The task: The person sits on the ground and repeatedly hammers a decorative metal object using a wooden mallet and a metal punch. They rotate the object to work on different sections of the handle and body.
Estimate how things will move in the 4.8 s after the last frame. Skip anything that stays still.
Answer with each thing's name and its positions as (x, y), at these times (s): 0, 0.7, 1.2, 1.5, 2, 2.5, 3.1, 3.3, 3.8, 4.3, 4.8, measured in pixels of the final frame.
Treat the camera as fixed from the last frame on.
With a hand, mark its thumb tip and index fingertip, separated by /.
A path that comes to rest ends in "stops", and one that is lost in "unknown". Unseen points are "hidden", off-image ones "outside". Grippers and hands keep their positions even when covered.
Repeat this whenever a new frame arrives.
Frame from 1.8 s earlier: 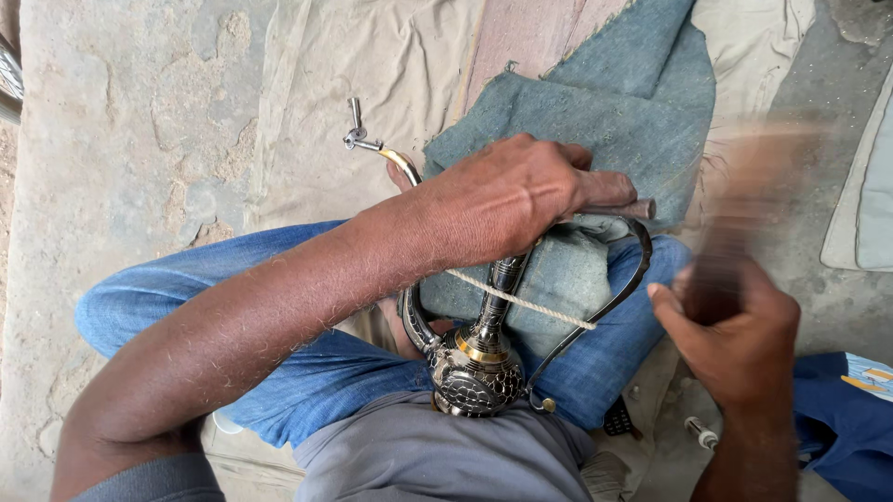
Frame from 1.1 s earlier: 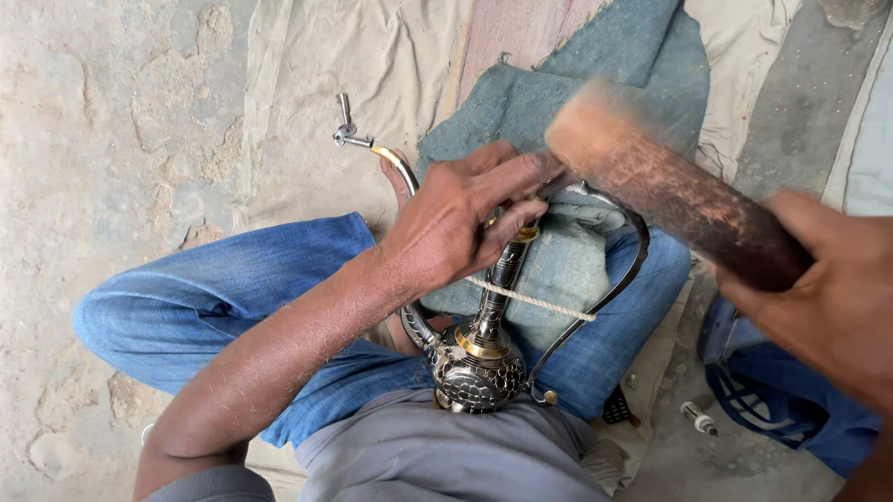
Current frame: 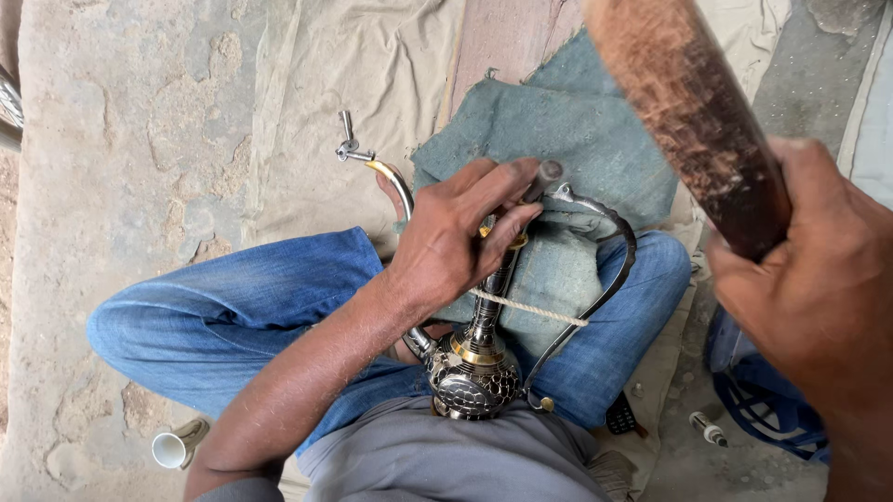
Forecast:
wooden mallet stick: (691, 119) (795, 181) (838, 134) (634, 59) (592, 79) (875, 177) (779, 150) (731, 139) (685, 72) (821, 101) (818, 171)
metal punch: (541, 181) (595, 195) (499, 152) (500, 149) (527, 161) (536, 169) (565, 198) (542, 181) (512, 163) (573, 166) (587, 194)
left hand: (535, 215)/(537, 170) (551, 210)/(594, 172) (515, 194)/(501, 138) (521, 191)/(498, 131) (532, 204)/(516, 148) (538, 202)/(544, 143) (538, 211)/(572, 172) (527, 209)/(544, 159) (520, 206)/(504, 150) (553, 197)/(579, 141) (550, 199)/(608, 171)
right hand: (727, 229)/(730, 180) (705, 282)/(735, 238) (750, 255)/(777, 220) (732, 138)/(725, 61) (701, 139)/(679, 62) (757, 220)/(791, 185) (747, 235)/(777, 198) (750, 222)/(776, 170) (779, 187)/(742, 109) (717, 237)/(743, 211) (697, 232)/(717, 193)

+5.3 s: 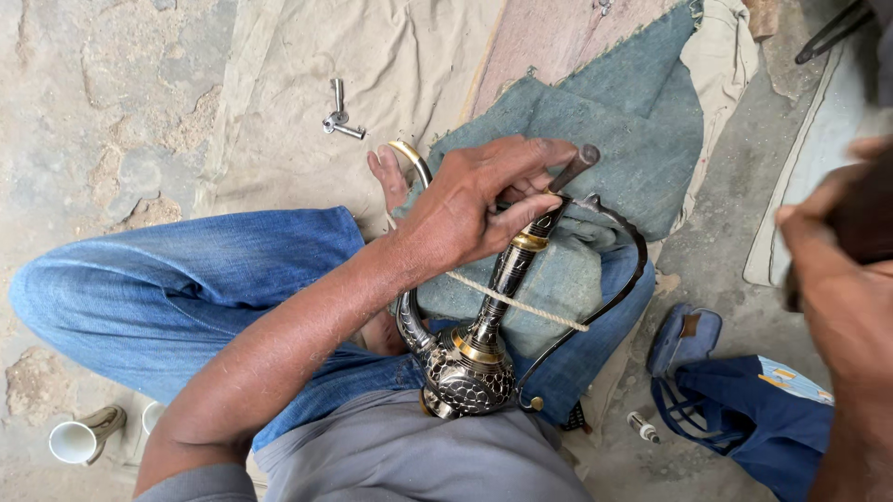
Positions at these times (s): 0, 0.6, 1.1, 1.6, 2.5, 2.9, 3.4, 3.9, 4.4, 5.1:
wooden mallet stick: (858, 216) (815, 119) (638, 116) (669, 160) (702, 262) (714, 282) (829, 318) (868, 268) (788, 155) (848, 217)
metal punch: (572, 170) (542, 158) (559, 176) (585, 180) (594, 217) (594, 164) (627, 191) (627, 197) (573, 171) (546, 165)
left hand: (559, 208)/(573, 152) (554, 200)/(537, 144) (558, 208)/(551, 160) (573, 212)/(585, 164) (573, 230)/(606, 191) (573, 197)/(614, 140) (586, 206)/(656, 168) (589, 207)/(643, 174) (550, 201)/(576, 151) (541, 202)/(545, 150)
right hand: (774, 217)/(806, 218) (786, 216)/(821, 156) (730, 208)/(747, 158) (739, 237)/(768, 201) (734, 320)/(760, 289) (641, 340)/(676, 306) (684, 316)/(729, 300) (720, 291)/(756, 284) (747, 255)/(777, 244) (718, 296)/(773, 259)

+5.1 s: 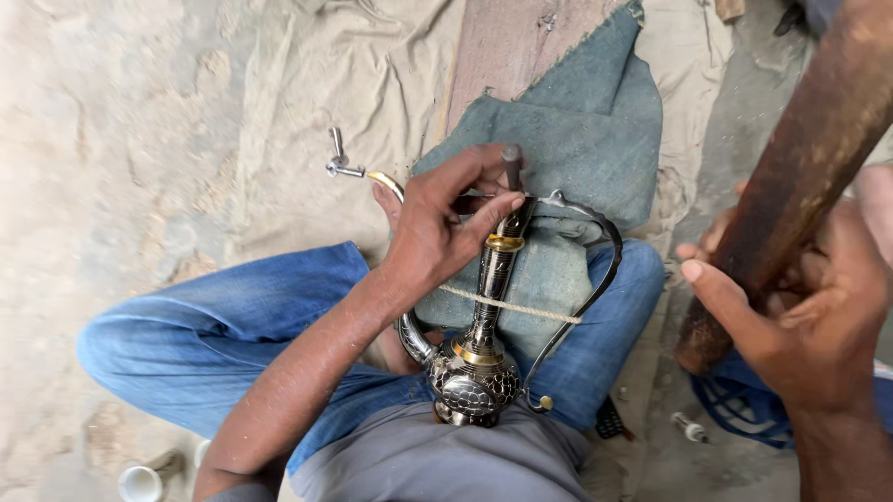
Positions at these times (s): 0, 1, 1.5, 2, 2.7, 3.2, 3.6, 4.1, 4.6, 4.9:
wooden mallet stick: (802, 167) (622, 171) (688, 175) (657, 240) (672, 230) (629, 320) (611, 316) (614, 298) (668, 321) (637, 321)
metal punch: (513, 169) (511, 182) (533, 189) (538, 200) (550, 201) (574, 221) (580, 224) (583, 218) (573, 232) (570, 234)
left hand: (515, 203)/(510, 155) (517, 206)/(515, 164) (525, 218)/(534, 178) (532, 225)/(548, 186) (542, 223)/(561, 193) (553, 217)/(589, 210) (554, 210)/(601, 198) (549, 216)/(596, 194) (550, 213)/(609, 208) (537, 225)/(566, 220)
right hand: (696, 266)/(742, 221) (690, 235)/(702, 146) (705, 270)/(720, 204) (698, 293)/(720, 231) (704, 305)/(727, 263) (576, 357)/(590, 335) (568, 363)/(585, 339) (590, 348)/(602, 325) (595, 358)/(615, 339) (580, 368)/(598, 346)

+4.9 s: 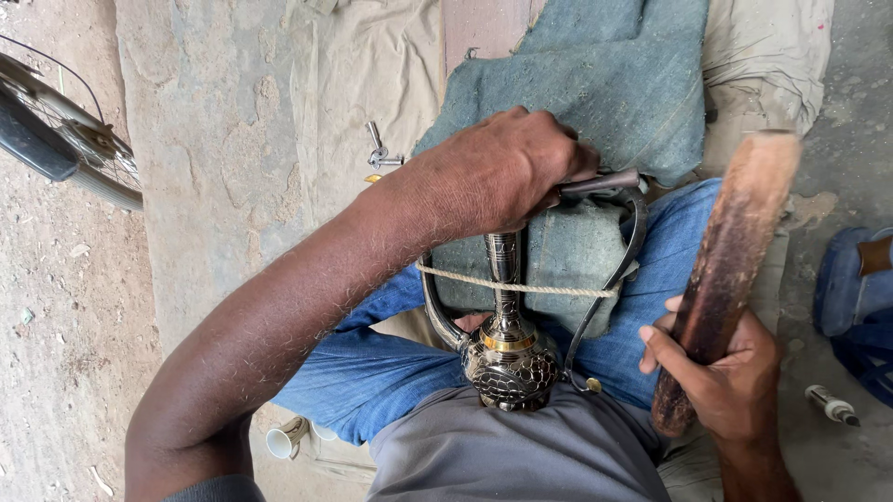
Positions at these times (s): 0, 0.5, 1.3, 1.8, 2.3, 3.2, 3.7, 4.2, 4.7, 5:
wooden mallet stick: (726, 272) (760, 288) (679, 295) (682, 296) (742, 277) (762, 173) (693, 146) (703, 112) (611, 173) (626, 208)
metal punch: (600, 183) (600, 201) (604, 192) (614, 206) (609, 186) (588, 155) (560, 145) (504, 161) (479, 186) (476, 201)
left hand: (556, 180)/(594, 167) (571, 180)/(587, 177) (561, 179)/(595, 178) (589, 183)/(582, 176) (579, 163)/(604, 159) (542, 162)/(584, 126) (531, 181)/(550, 134) (510, 193)/(503, 144) (496, 204)/(471, 171) (495, 205)/(474, 185)
right hand: (653, 334)/(673, 307) (643, 351)/(661, 326) (624, 347)/(645, 321) (630, 347)/(649, 325) (644, 349)/(659, 321) (711, 264)/(761, 205) (727, 238)/(752, 140) (753, 225)/(749, 126) (736, 262)/(716, 151) (768, 262)/(770, 167)

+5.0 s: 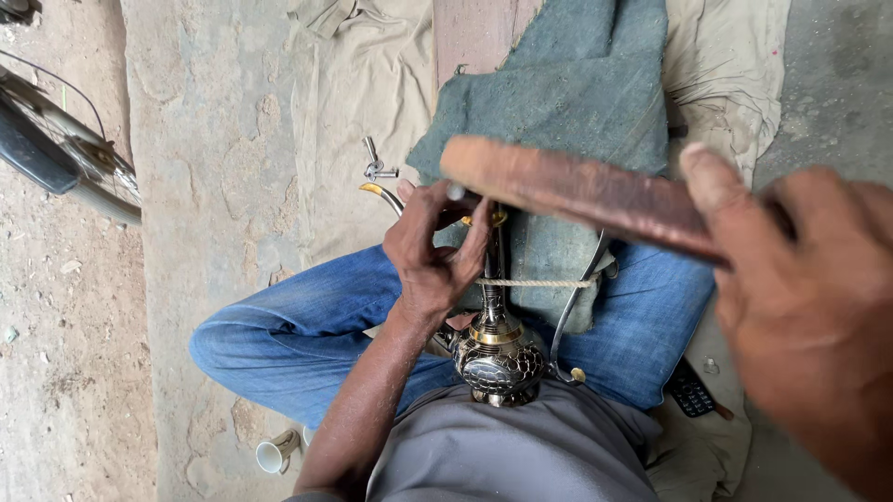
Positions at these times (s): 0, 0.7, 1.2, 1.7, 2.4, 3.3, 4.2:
wooden mallet stick: (593, 195) (692, 250) (690, 279) (634, 296) (684, 285) (780, 180) (581, 133)
metal punch: (462, 197) (569, 171) (584, 194) (577, 217) (589, 184) (551, 141) (470, 156)
left hand: (480, 201)/(460, 181) (531, 167)/(576, 149) (556, 159)/(555, 185) (566, 178)/(580, 195) (563, 159)/(584, 160) (511, 170)/(551, 122) (486, 177)/(458, 141)
right hand: (718, 239)/(708, 151) (621, 309)/(646, 275) (609, 320)/(628, 309) (595, 332)/(616, 321) (602, 335)/(623, 312) (666, 261)/(702, 199) (700, 191)/(661, 74)

